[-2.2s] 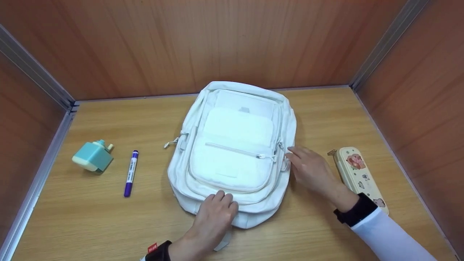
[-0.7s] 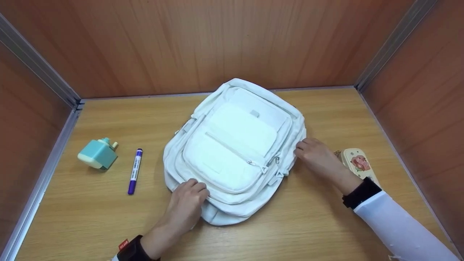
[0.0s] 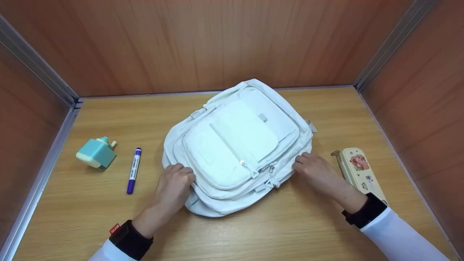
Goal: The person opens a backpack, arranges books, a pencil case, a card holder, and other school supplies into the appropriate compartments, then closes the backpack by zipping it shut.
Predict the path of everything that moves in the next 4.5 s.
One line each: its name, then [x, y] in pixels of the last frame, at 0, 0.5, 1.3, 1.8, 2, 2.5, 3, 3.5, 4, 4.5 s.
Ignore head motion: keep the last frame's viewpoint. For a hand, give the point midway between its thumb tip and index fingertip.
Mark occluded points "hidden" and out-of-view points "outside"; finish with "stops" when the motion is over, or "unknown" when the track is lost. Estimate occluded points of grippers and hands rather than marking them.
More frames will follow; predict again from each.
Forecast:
left hand: [184, 180] [180, 168] [183, 153] [205, 162] [229, 181] [243, 189] [237, 188] [210, 188] [190, 187] [172, 174]
right hand: [294, 169] [288, 183] [278, 196] stops

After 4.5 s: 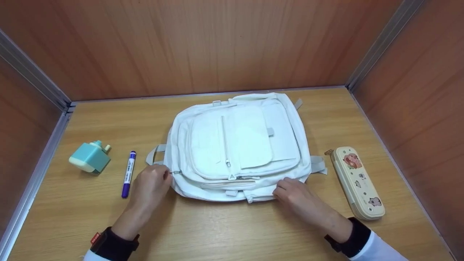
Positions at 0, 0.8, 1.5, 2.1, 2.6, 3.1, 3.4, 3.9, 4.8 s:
left hand: [167, 177] [171, 190] [187, 206] [205, 216] [221, 219] [231, 218] [231, 217] [229, 212] [195, 190]
right hand: [272, 197] [282, 187] [292, 174] [297, 163] [296, 155] [298, 152] [279, 165] [247, 199] [252, 196]

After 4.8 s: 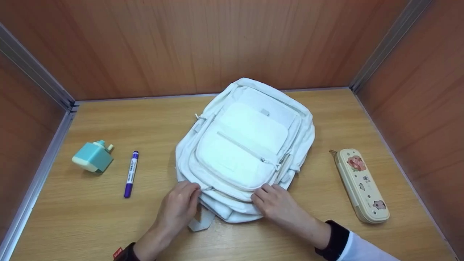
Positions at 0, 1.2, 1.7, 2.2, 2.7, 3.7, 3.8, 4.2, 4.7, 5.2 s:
left hand: [197, 191] [187, 198] [195, 207] [201, 214] [210, 219] [207, 207] [201, 202] [188, 178] [184, 149] [186, 134]
right hand: [254, 198] [272, 195] [275, 189] [278, 184] [280, 178] [252, 194] [252, 194] [254, 194] stops

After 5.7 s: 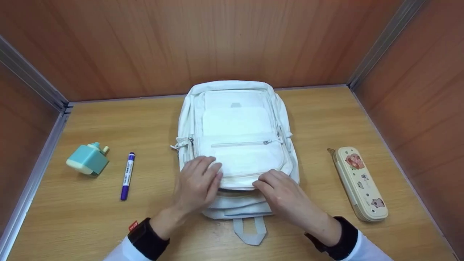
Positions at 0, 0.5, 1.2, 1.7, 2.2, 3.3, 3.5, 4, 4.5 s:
teal pencil sharpener: [88, 159] [88, 159] [88, 159] [89, 157] [131, 153] [231, 165] [232, 162] hidden hidden
left hand: [216, 168] [179, 159] [92, 149] [88, 151] [124, 151] [222, 170] [222, 163] [215, 151] [225, 179]
right hand: [255, 186] [255, 177] [257, 166] [256, 160] [256, 154] [256, 155] [256, 157] [254, 162] [256, 170]

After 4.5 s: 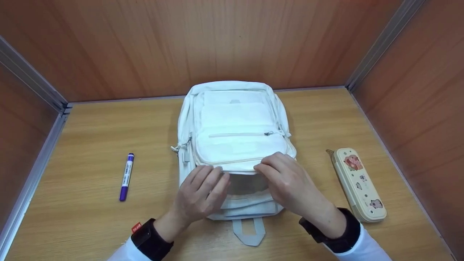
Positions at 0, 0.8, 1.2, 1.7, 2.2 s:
left hand: [224, 179] [220, 173] stops
right hand: [255, 170] [288, 166] [328, 166] [348, 178] [349, 178]

